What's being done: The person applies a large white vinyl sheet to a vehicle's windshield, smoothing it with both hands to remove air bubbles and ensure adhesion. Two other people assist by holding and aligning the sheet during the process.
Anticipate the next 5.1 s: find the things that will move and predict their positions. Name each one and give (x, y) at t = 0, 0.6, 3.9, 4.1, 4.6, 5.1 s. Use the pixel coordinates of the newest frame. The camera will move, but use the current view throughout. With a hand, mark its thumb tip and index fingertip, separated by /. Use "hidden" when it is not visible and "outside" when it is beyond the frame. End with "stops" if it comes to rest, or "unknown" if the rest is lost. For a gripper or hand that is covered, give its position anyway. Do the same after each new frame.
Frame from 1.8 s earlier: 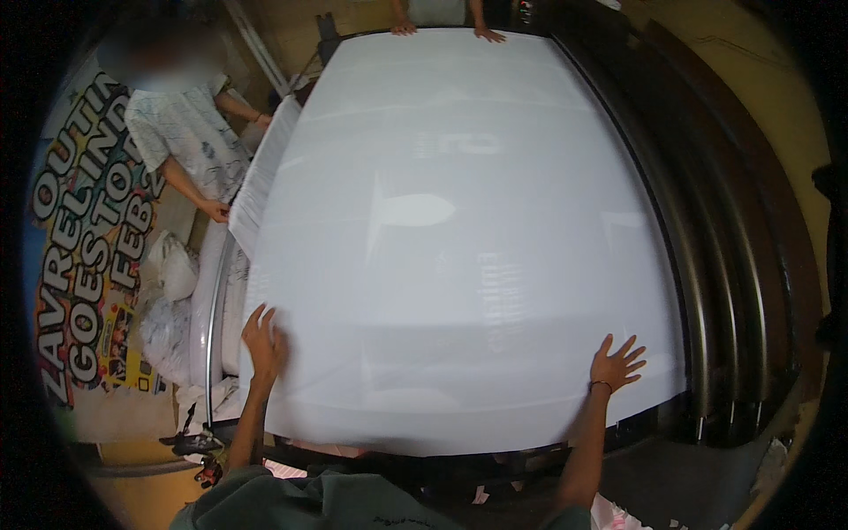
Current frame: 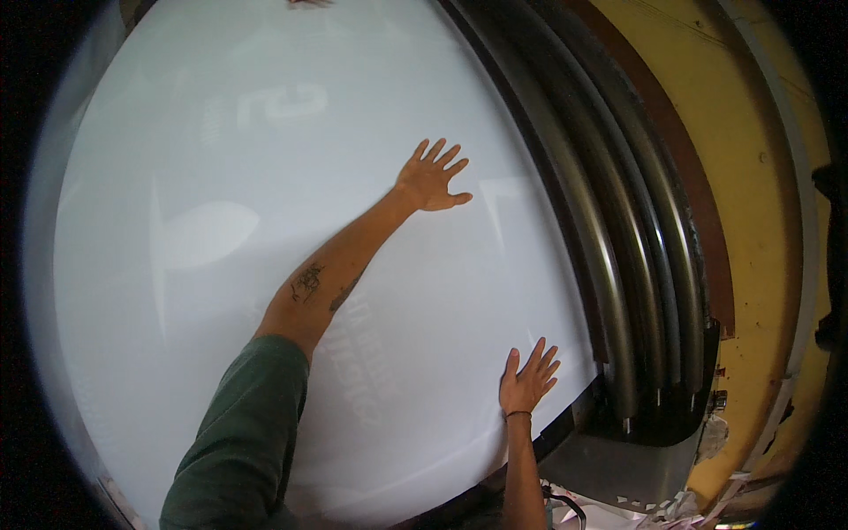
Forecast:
large white sheet: (311, 219) (336, 271) hidden (367, 370) (381, 381) (401, 396)
right hand: (512, 352)/(544, 342) (499, 363)/(537, 352) unknown

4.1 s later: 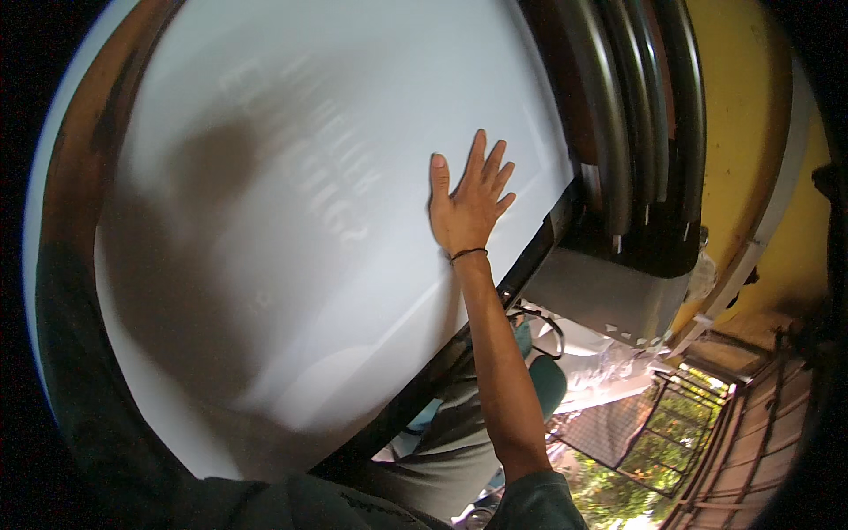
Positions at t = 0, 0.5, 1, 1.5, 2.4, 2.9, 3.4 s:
large white sheet: (305, 185) (323, 185) (356, 195) (341, 210) (341, 276) (264, 264) (214, 256)
left hand: outside (194, 182)/(203, 105) (277, 397)/(269, 358) (319, 338)/(316, 296) (317, 389)/(295, 337) (327, 392)/(313, 341) (315, 379)/(262, 329)
right hand: (428, 163)/(483, 138) (425, 145)/(474, 123) (432, 130)/(477, 108) unknown

